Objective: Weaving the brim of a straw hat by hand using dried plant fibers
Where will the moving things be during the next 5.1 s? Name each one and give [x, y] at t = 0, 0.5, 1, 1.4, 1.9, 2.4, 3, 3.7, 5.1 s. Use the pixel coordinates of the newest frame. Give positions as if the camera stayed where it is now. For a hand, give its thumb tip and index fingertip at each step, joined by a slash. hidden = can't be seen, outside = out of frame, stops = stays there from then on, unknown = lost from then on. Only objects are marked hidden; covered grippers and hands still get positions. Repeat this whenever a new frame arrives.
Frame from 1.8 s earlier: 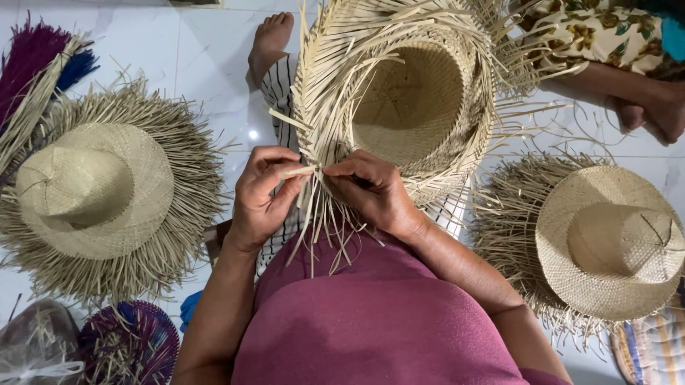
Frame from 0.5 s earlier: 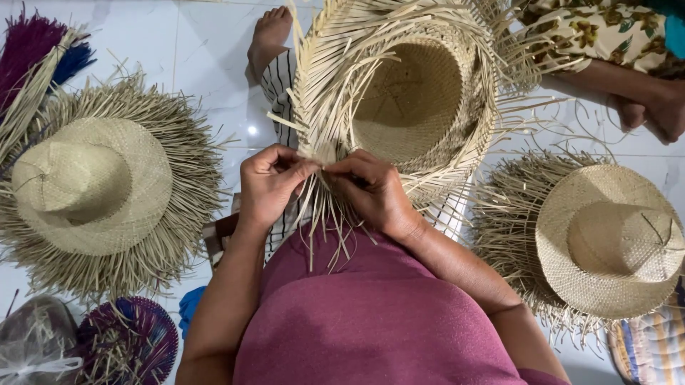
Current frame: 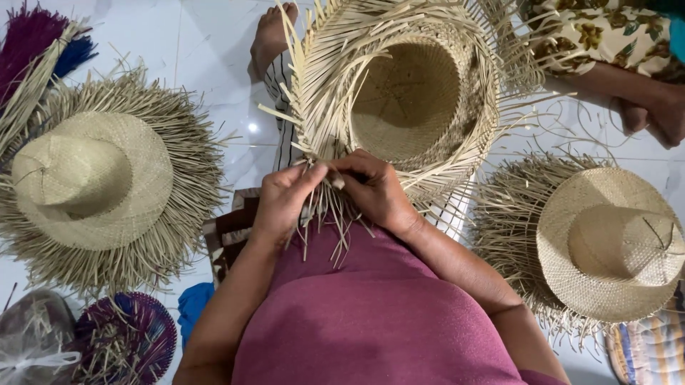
left hand: [333, 158]/[338, 171] [316, 162]/[315, 164] [312, 159]/[311, 159] [314, 159]/[307, 153] [310, 161]/[303, 153] [311, 162]/[307, 154] [309, 169]/[306, 153] [306, 176]/[307, 167] [294, 158]/[280, 150]
right hand: [333, 176]/[327, 167] [350, 183]/[329, 164] [383, 187]/[356, 168] [353, 183]/[343, 173] [346, 177]/[334, 170] [343, 173]/[330, 166] [341, 171]/[332, 168] [333, 171]/[330, 169] [339, 172]/[324, 161]

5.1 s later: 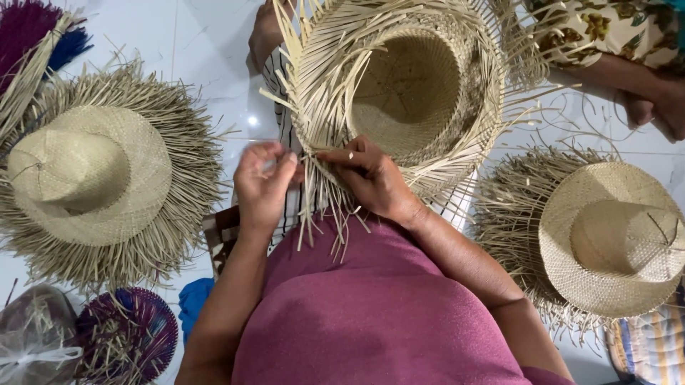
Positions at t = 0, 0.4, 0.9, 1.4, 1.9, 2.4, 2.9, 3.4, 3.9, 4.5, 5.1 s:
left hand: [293, 156]/[280, 148] [313, 146]/[314, 156] [307, 147]/[309, 151] [301, 156]/[302, 142] [313, 154]/[309, 146] [309, 167]/[312, 154] [289, 151]/[294, 134] [297, 182]/[303, 176] [309, 164]/[308, 163] [311, 161]/[309, 156] [324, 162]/[292, 142]
right hand: [339, 171]/[324, 160] [333, 167]/[317, 153] [366, 184]/[337, 165] [343, 178]/[331, 168] [346, 170]/[329, 164] [338, 173]/[325, 167] [338, 169]/[330, 164] [338, 167]/[329, 164] [333, 167]/[331, 165] [333, 169]/[331, 165] [337, 175]/[328, 171]

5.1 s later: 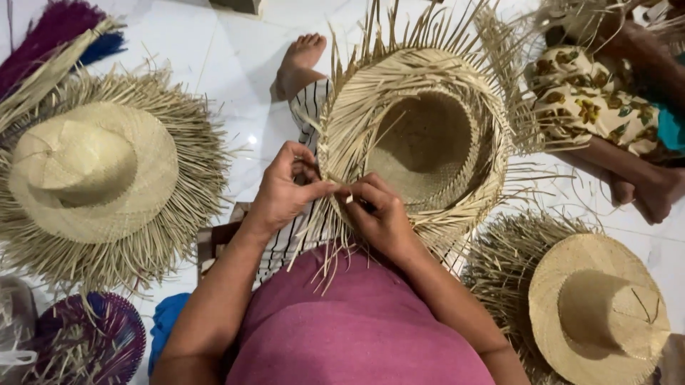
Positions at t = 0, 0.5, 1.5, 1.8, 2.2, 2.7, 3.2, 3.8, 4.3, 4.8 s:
left hand: [337, 187]/[311, 164] [301, 150]/[314, 181] [326, 156]/[323, 156] [319, 165]/[324, 154] [321, 159]/[323, 152] [327, 164]/[323, 159] [325, 171]/[327, 161] [328, 173]/[330, 160] [327, 181]/[331, 174] [315, 174]/[314, 170]
right hand: [347, 202]/[340, 196] [337, 179]/[332, 165] [411, 226]/[404, 209] [363, 197]/[346, 176] [359, 192]/[342, 174] [353, 191]/[341, 177] [347, 185]/[340, 177] [346, 185]/[342, 180] [344, 187]/[339, 179] [341, 189]/[339, 179]

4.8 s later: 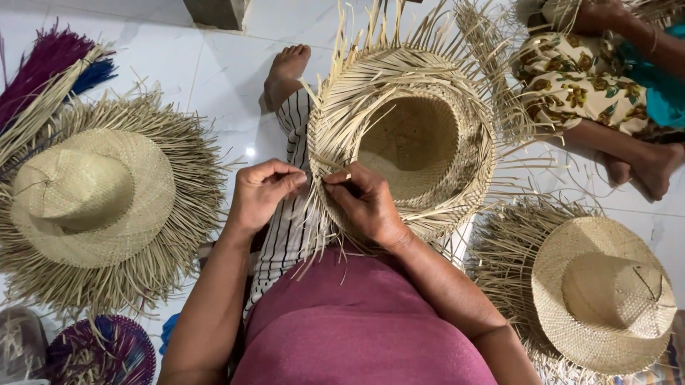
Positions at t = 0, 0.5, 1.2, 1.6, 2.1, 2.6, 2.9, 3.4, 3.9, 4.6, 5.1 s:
left hand: [304, 179]/[302, 174] [312, 173]/[308, 168] [326, 182]/[314, 214] [321, 169]/[316, 178] [315, 167]/[315, 173] [296, 192]/[310, 174] [313, 179]/[313, 168] [321, 176]/[318, 168] [315, 189]/[320, 176] [315, 189]/[319, 174] [303, 190]/[315, 183]
right hand: [329, 191]/[326, 182] [329, 188]/[326, 181] [329, 191]/[325, 182] [346, 201]/[326, 179] [382, 232]/[361, 207] [377, 221]/[360, 206] [346, 202]/[333, 186] [343, 199]/[330, 188] [336, 197]/[326, 191] [336, 197]/[331, 189] [330, 198]/[327, 191]

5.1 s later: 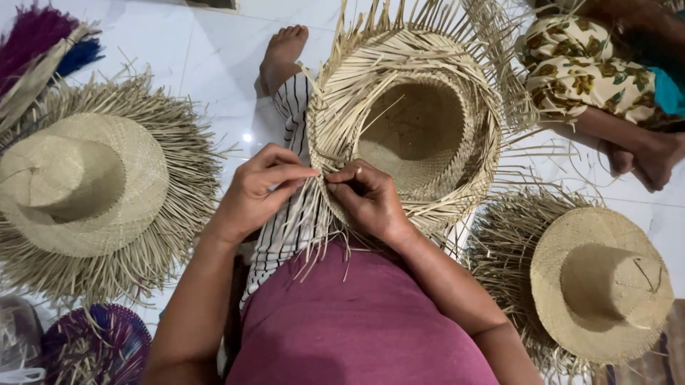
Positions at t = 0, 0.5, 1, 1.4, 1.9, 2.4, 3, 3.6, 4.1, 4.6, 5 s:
left hand: [302, 179]/[314, 172] [315, 213]/[316, 208] [311, 176]/[308, 174] [313, 179]/[311, 175] [311, 180]/[309, 175] [317, 172]/[300, 150] [318, 187]/[315, 191] [310, 184]/[311, 177] [312, 179]/[312, 171] [316, 176]/[314, 173] [313, 186]/[319, 177]
right hand: [330, 188]/[327, 180] [332, 187]/[331, 178] [332, 186]/[330, 178] [331, 188]/[329, 180] [332, 188]/[330, 180] [331, 190]/[327, 183] [360, 212]/[334, 189] [403, 228]/[393, 212] [353, 207]/[335, 190] [348, 202]/[335, 192] [343, 201]/[330, 193]

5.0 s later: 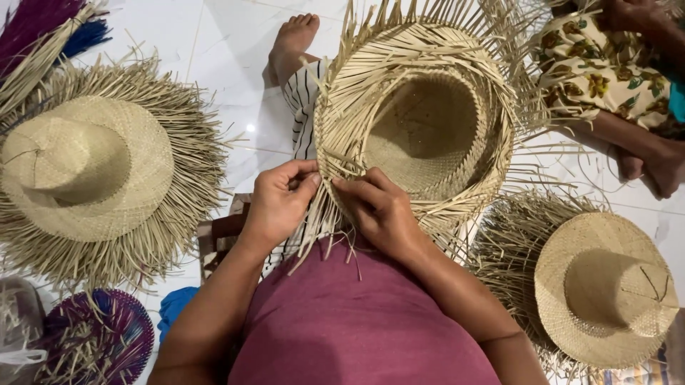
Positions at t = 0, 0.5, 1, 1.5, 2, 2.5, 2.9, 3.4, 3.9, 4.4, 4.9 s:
partly woven straw hat: [415, 127] [415, 128] [416, 126] [416, 129] [418, 128] [420, 136] [414, 132] [404, 141] [402, 140] [405, 143] [408, 145]
left hand: [317, 178]/[324, 169] [319, 177]/[323, 164] [310, 178]/[322, 165] [316, 183]/[327, 170] [315, 224]/[323, 179] [309, 168]/[324, 162] [290, 307]/[279, 327] [306, 189]/[312, 182] [301, 183]/[300, 179] [309, 186]/[306, 180] [311, 183]/[306, 178]
right hand: [348, 194]/[335, 185] [347, 190]/[338, 185] [352, 192]/[336, 184] [348, 194]/[337, 186] [342, 177]/[337, 169] [338, 184]/[335, 173] [336, 185]/[333, 180] [327, 196]/[324, 186] [329, 193]/[327, 184] [334, 195]/[325, 189] [332, 196]/[329, 189]

